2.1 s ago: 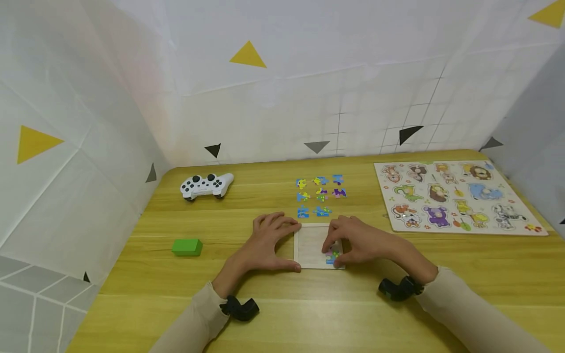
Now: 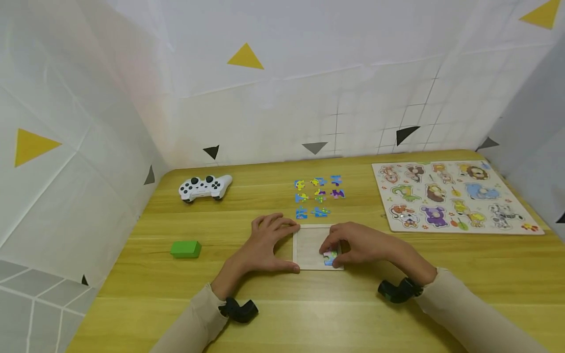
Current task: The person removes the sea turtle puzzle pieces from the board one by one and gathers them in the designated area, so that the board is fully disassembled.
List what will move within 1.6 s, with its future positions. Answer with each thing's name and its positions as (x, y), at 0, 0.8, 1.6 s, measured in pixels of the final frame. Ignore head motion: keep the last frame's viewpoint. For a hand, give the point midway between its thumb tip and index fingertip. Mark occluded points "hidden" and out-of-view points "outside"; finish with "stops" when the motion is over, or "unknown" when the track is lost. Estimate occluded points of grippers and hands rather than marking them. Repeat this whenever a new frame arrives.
blue, pink and green puzzle piece: (330, 258) (330, 255) (341, 214)
right hand: (332, 261) (332, 257) (344, 216)

